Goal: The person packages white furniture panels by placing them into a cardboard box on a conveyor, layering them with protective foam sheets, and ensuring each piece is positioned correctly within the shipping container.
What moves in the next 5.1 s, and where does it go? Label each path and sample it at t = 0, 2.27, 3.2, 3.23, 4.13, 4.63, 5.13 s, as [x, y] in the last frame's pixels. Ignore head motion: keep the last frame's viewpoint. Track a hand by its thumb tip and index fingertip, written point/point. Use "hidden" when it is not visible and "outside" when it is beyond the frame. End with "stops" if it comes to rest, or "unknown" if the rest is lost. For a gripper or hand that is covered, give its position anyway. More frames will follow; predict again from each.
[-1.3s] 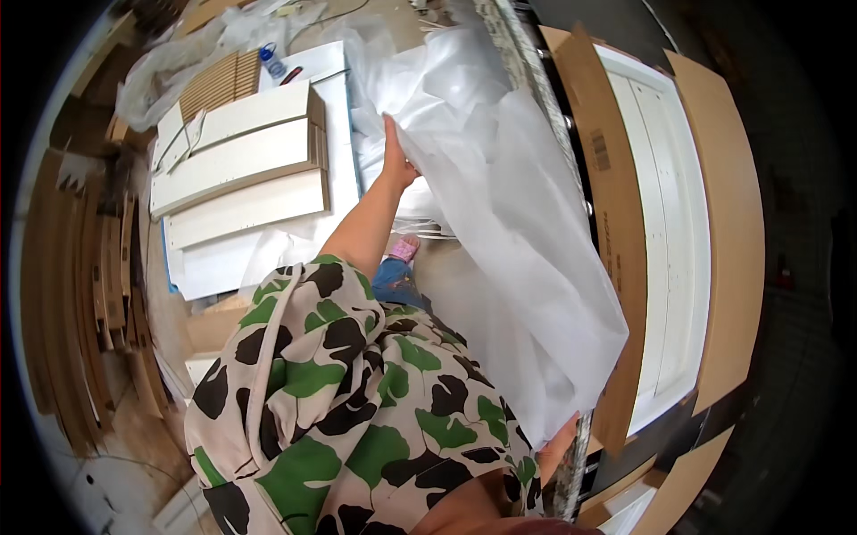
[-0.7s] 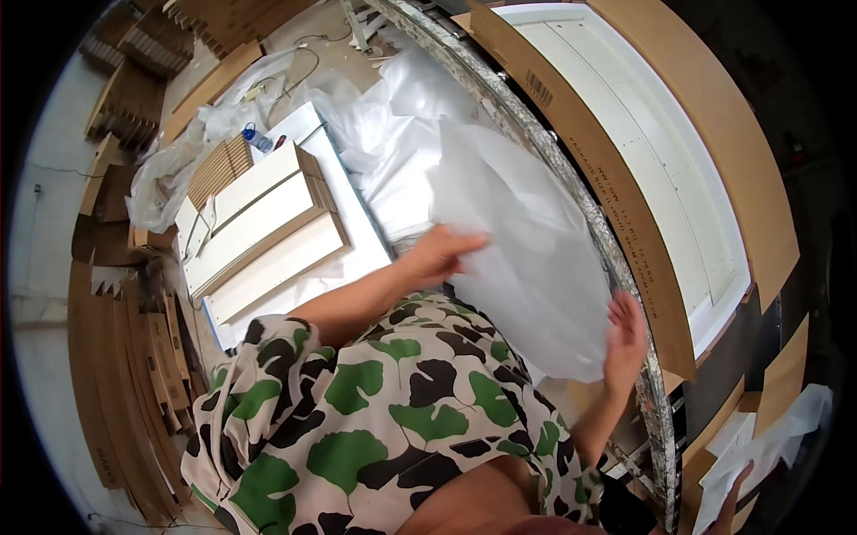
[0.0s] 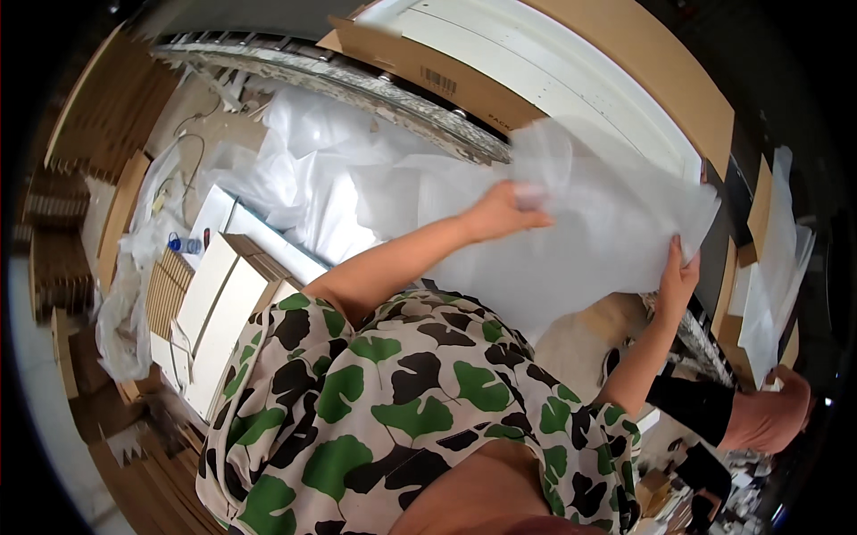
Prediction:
translucent foam sheet: [589, 227] [546, 150] [540, 159] [540, 159] [520, 161] [529, 151] [534, 162]
left hand: [546, 225]/[550, 198] [472, 28]/[474, 5] [476, 31]/[462, 15] [479, 31]/[466, 14] [540, 48]/[521, 34] [523, 39]/[513, 31] [534, 43]/[523, 30]
right hand: [679, 248]/[688, 240] [691, 211]/[708, 212] [679, 215]/[682, 212] [681, 212]/[684, 209] [656, 147]/[662, 145] [643, 130]/[649, 125] [627, 114]/[634, 115]

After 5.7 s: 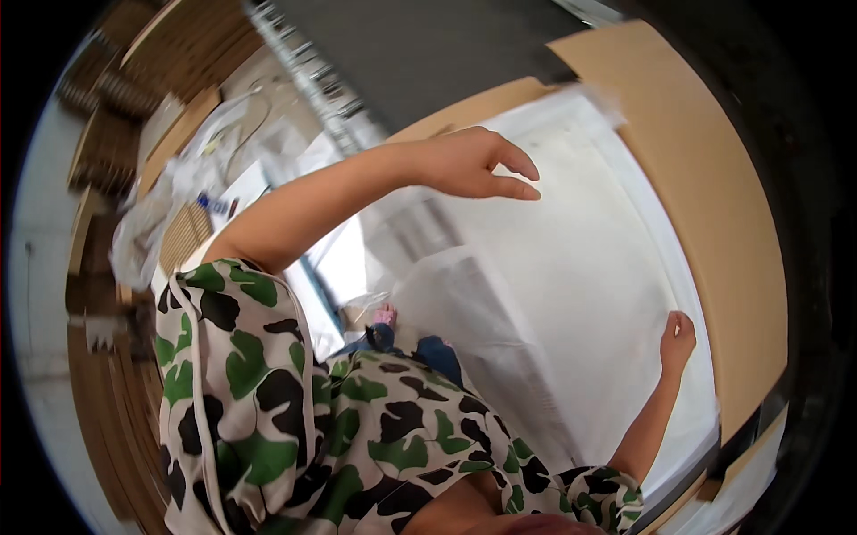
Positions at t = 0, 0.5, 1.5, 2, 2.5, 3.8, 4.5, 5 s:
cardboard box with hexagon marks: hidden hidden [174, 131] [174, 131] [174, 131] [198, 106] [176, 61] outside
left hand: [528, 193]/[525, 176] [245, 299]/[249, 302] [225, 215]/[231, 223] [236, 213]/[238, 228] [200, 108]/[203, 113] [201, 105]/[201, 111] [178, 100]/[185, 98] [206, 46]/[215, 46]
right hand: [672, 313]/[674, 312] [485, 201]/[497, 181] [278, 57]/[276, 49] [229, 34]/[227, 31] [237, 61]/[240, 63] [217, 103]/[220, 105] [160, 49]/[162, 50] outside

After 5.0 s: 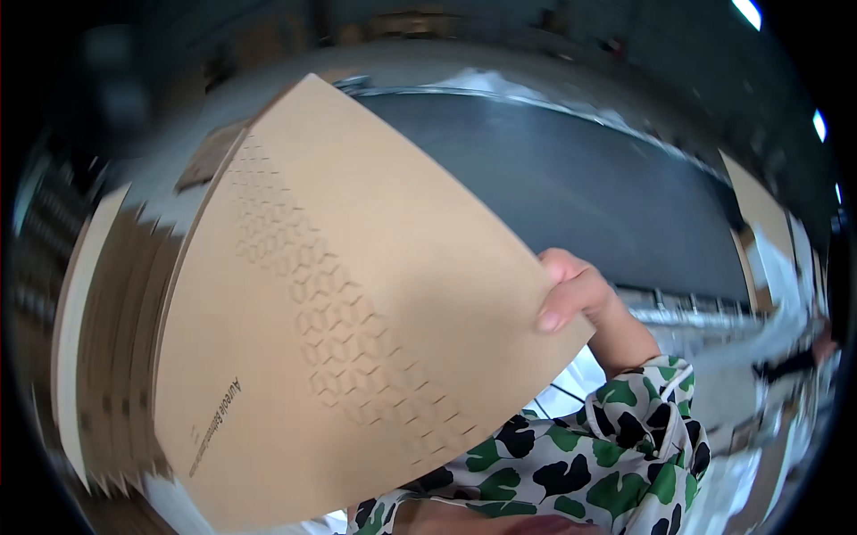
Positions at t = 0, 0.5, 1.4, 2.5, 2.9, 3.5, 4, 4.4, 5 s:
cardboard box with hexagon marks: [335, 308] [624, 253] [569, 258] hidden hidden [529, 217] stops
printed cardboard box: [74, 321] [74, 321] [74, 321] [74, 321] [102, 339] [112, 338] [177, 289] [200, 283] [354, 191]
left hand: [311, 417]/[323, 403] [544, 290]/[564, 294] [448, 301]/[458, 303] [96, 399]/[102, 403] [96, 478]/[103, 483] [112, 442]/[111, 426] [276, 356]/[276, 350] [164, 372]/[175, 372] [316, 239]/[334, 234]
right hand: [542, 327]/[518, 321] [654, 442]/[654, 412] [635, 324]/[637, 327] [339, 256]/[340, 248] [361, 295]/[364, 292] [224, 360]/[219, 356] [246, 331]/[238, 337] [280, 308]/[265, 302] [467, 152]/[460, 157]

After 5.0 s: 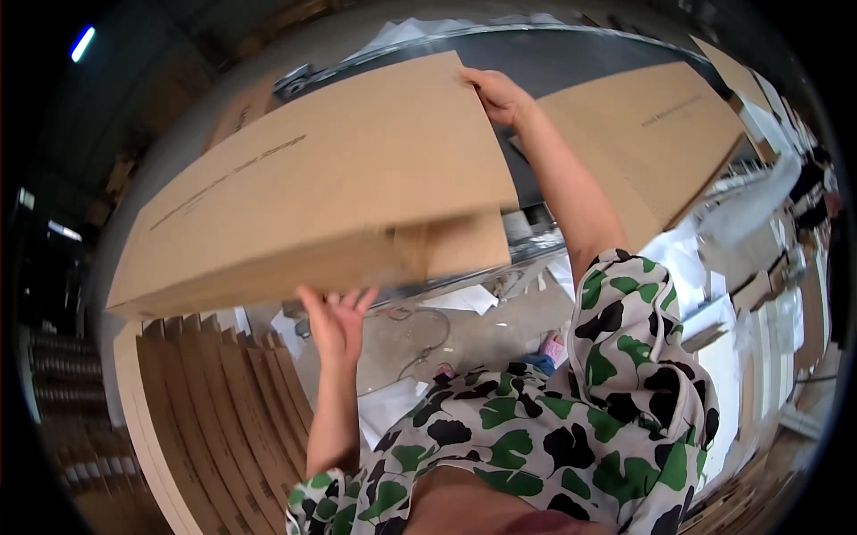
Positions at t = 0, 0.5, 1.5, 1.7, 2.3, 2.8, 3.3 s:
cardboard box with hexagon marks: [636, 140] [708, 149] [670, 106] [649, 122] [661, 116] stops
printed cardboard box: [315, 194] [384, 131] stops
left hand: [298, 294]/[318, 269] [609, 249]/[621, 211] [529, 18]/[513, 3] [562, 53]/[549, 54] [596, 91]/[605, 81] [658, 114]/[661, 99] [765, 190]/[767, 184]
right hand: [453, 74]/[442, 84] [707, 202]/[708, 193] [714, 199]/[716, 191] [723, 192]/[710, 166] [713, 184]/[710, 182] [724, 227]/[730, 222] [694, 388]/[686, 395]

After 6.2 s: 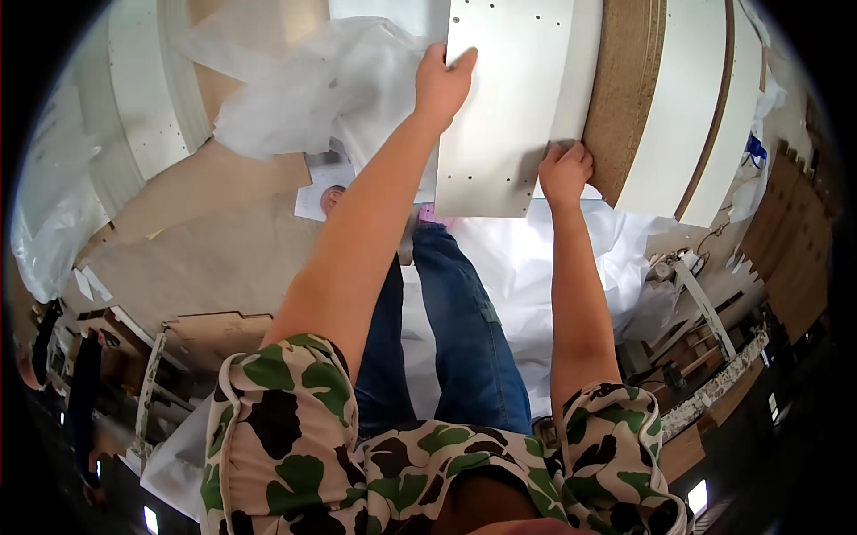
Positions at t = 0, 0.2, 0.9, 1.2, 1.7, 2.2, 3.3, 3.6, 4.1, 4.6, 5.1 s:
long white drilled panel: hidden [501, 89] [574, 147] [601, 337] outside outside [550, 490] [536, 473] [538, 490] stops
left hand: [478, 54]/[459, 59] [474, 68]/[453, 67] [530, 243]/[517, 254] [519, 203]/[536, 206] outside/[626, 521] outside [602, 473]/[601, 459] [599, 476]/[603, 463] [587, 467]/[583, 471] [573, 483]/[576, 480] [567, 433]/[567, 415]
right hand: [555, 147]/[578, 145] [528, 167]/[537, 160] [603, 379]/[585, 343] [580, 462]/[576, 439] outside outside [454, 520]/[438, 513] outside/[448, 532] [464, 500]/[472, 504] [464, 507]/[469, 507] outside

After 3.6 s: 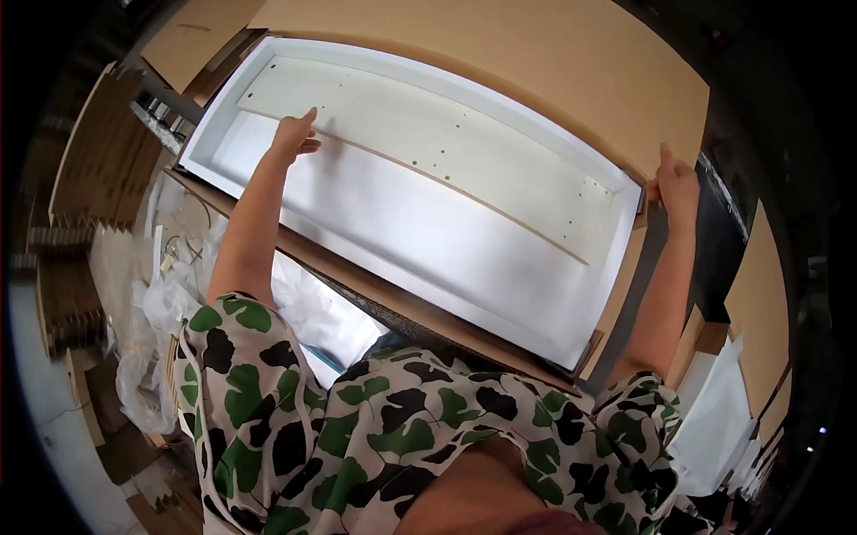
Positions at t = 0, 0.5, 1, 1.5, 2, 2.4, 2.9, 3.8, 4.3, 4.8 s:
small white foam strip: hidden hidden hidden hidden hidden hidden hidden hidden [446, 534] outside
left hand: [320, 111]/[315, 126] [341, 131]/[352, 114] [360, 140]/[359, 128] [325, 413]/[324, 413] [402, 461]/[399, 461] [440, 485]/[440, 483] [539, 489]/[544, 487] [572, 479]/[576, 471] [557, 534]/[558, 529] outside
right hand: [645, 155]/[645, 184] [540, 237]/[545, 208] [548, 234]/[553, 209] [509, 371]/[507, 359] [424, 439]/[414, 435] [427, 419]/[420, 415] [437, 488]/[435, 483] [432, 496]/[425, 495] [452, 533]/[449, 529] outside

